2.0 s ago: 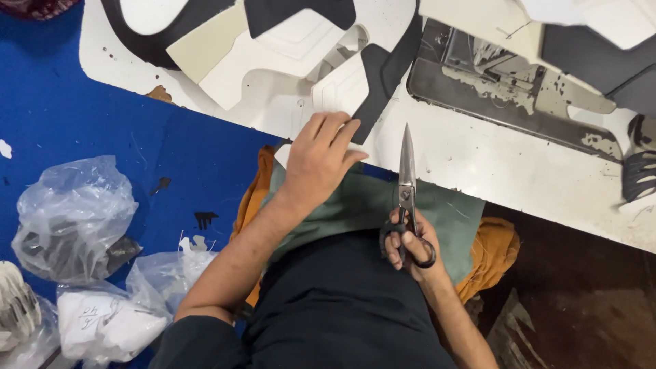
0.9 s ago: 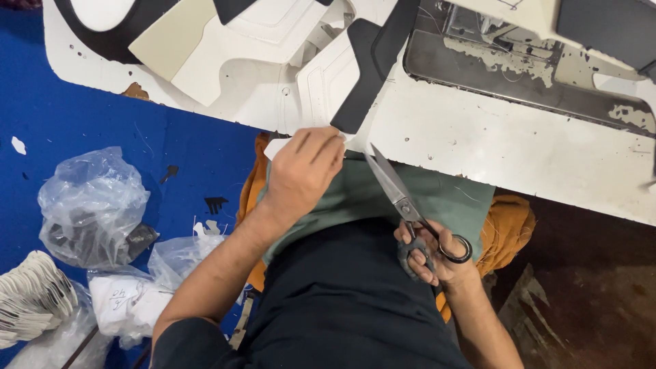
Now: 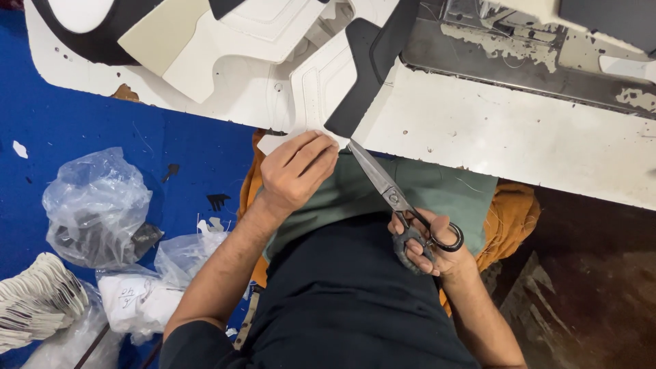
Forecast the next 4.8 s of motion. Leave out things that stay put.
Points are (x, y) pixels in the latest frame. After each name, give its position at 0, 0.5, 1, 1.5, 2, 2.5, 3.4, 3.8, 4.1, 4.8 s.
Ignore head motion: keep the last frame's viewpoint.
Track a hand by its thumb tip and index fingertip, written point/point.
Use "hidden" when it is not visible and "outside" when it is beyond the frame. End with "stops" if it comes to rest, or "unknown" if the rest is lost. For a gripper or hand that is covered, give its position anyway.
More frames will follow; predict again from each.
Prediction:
left hand: (333, 151)/(334, 145) (335, 151)/(335, 147) (335, 143)/(334, 139) (335, 147)/(335, 142) (336, 151)/(343, 141) (339, 148)/(343, 135) (342, 152)/(342, 147) (344, 151)/(344, 148) (343, 150)/(342, 147) (344, 150)/(340, 135)
right hand: (454, 219)/(400, 233) (415, 233)/(394, 228) (441, 230)/(392, 230) (457, 215)/(402, 234) (448, 222)/(394, 231) (457, 228)/(402, 240) (454, 217)/(412, 224) (453, 219)/(415, 228) (447, 219)/(403, 231) (435, 218)/(391, 228)

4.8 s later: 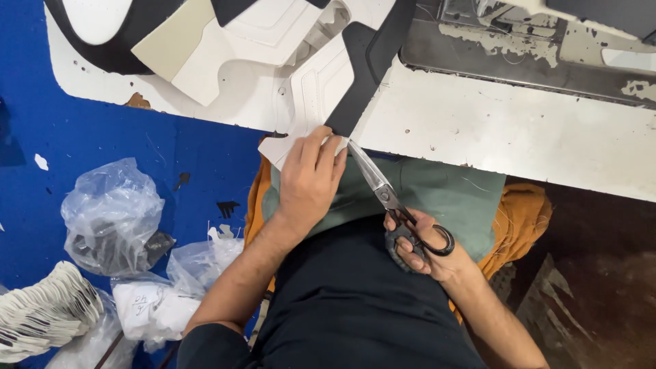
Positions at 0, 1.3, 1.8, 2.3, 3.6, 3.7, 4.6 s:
large black-handled scissors: (385, 196) (386, 200) (386, 201) (389, 202) (385, 206) (387, 210) (616, 114)
left hand: (341, 152)/(336, 138) (331, 153)/(331, 148) (334, 150)/(330, 144) (330, 149)/(326, 146) (332, 158)/(329, 154) (330, 160)/(329, 156) (324, 157)/(318, 152)
right hand: (433, 218)/(391, 229) (432, 223)/(396, 237) (434, 222)/(397, 237) (442, 221)/(397, 241) (432, 231)/(400, 241) (436, 237)/(399, 245) (534, 160)/(552, 138)

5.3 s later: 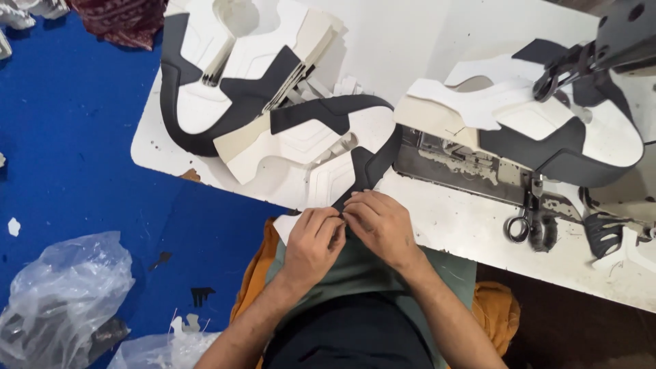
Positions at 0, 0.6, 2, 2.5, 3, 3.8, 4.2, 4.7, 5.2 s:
large black-handled scissors: (531, 197) (531, 197) (552, 219) (397, 282) (395, 260) (390, 262) (392, 261) (384, 263) (429, 278)
black, white and cream shoe upper: (328, 157) (327, 156) (328, 158) (342, 155) (341, 157) (339, 159) (342, 158) stops
left hand: (341, 224)/(339, 219) (343, 219)/(336, 217) (345, 221)/(338, 221) (351, 215)/(347, 215) (352, 216)/(348, 214) (351, 219)/(348, 217) (354, 222)/(350, 220) stops
right hand: (346, 216)/(348, 208) (351, 213)/(352, 208) (559, 244)/(561, 233) (445, 318)/(397, 331) (440, 294)/(390, 313) (434, 299)/(385, 313) (433, 302)/(386, 312) (413, 289)/(386, 308) (433, 312)/(418, 306)

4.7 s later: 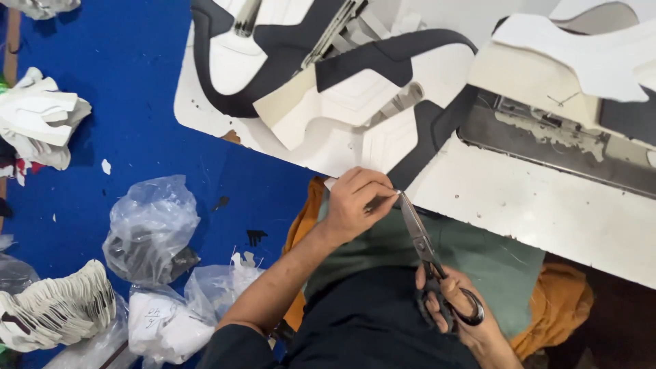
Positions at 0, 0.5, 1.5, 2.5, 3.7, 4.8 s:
large black-handled scissors: (422, 246) (476, 266) (424, 157) (419, 248) (417, 243) (415, 237)
left hand: (394, 194)/(387, 192) (389, 197)/(384, 189) (375, 180)/(368, 175) (375, 183)/(370, 182) (380, 182)/(372, 184) (377, 172)/(370, 172)
right hand: (453, 273)/(421, 284) (475, 297)/(457, 287) (417, 191)/(436, 181) (470, 280)/(422, 287) (440, 270)/(423, 281) (460, 271)/(420, 274)

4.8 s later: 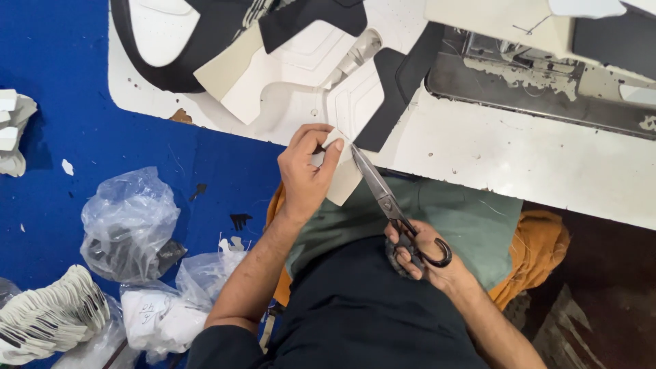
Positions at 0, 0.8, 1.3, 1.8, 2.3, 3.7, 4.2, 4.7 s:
large black-handled scissors: (387, 205) (390, 207) (391, 206) (388, 206) (384, 208) (642, 160) (649, 116) (649, 116)
black, white and cream shoe upper: (346, 74) (350, 76) (349, 72) (348, 70) (349, 77) (338, 74) (333, 79) (328, 48)
left hand: (339, 140)/(331, 141) (348, 144)/(337, 140) (342, 142)/(330, 144) (345, 145)/(336, 150) (342, 144)/(331, 150) (338, 151)/(328, 154) (333, 151)/(325, 152) (338, 144)/(328, 138)
right hand: (433, 235)/(395, 242) (404, 227)/(399, 243) (451, 226)/(400, 248) (441, 234)/(394, 248) (422, 237)/(387, 245) (592, 176)/(628, 188) (530, 247)/(466, 231) (464, 315)/(430, 308)

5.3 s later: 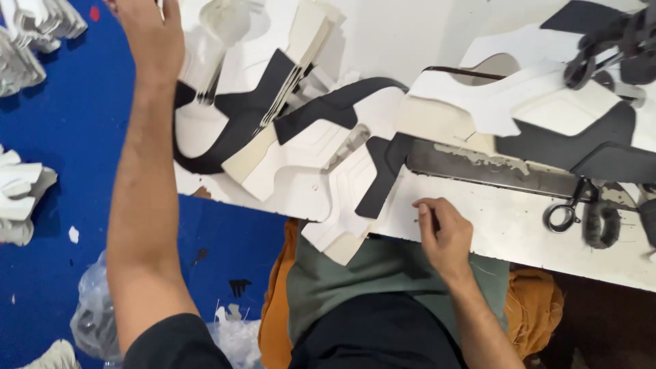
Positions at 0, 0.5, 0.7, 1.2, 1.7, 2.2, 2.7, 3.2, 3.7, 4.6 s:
purple thread snips: hidden hidden outside (403, 238) (410, 244) (444, 257) (491, 195) (483, 193) (389, 229) (397, 222)
left hand: outside outside outside/(135, 6) (411, 238)/(392, 241) (410, 251)/(425, 238) (435, 262)/(439, 243) (418, 271)/(426, 257) (368, 248)/(341, 212) (365, 240)/(361, 221) (351, 215)/(349, 210)
right hand: (423, 204)/(419, 205) (414, 208)/(414, 208) (414, 209)/(414, 209) (415, 264)/(405, 263) (413, 265)/(409, 265) (452, 257)/(418, 230) (502, 199)/(482, 193) (479, 196)/(482, 186) (373, 237)/(379, 221) (378, 231)/(384, 227)

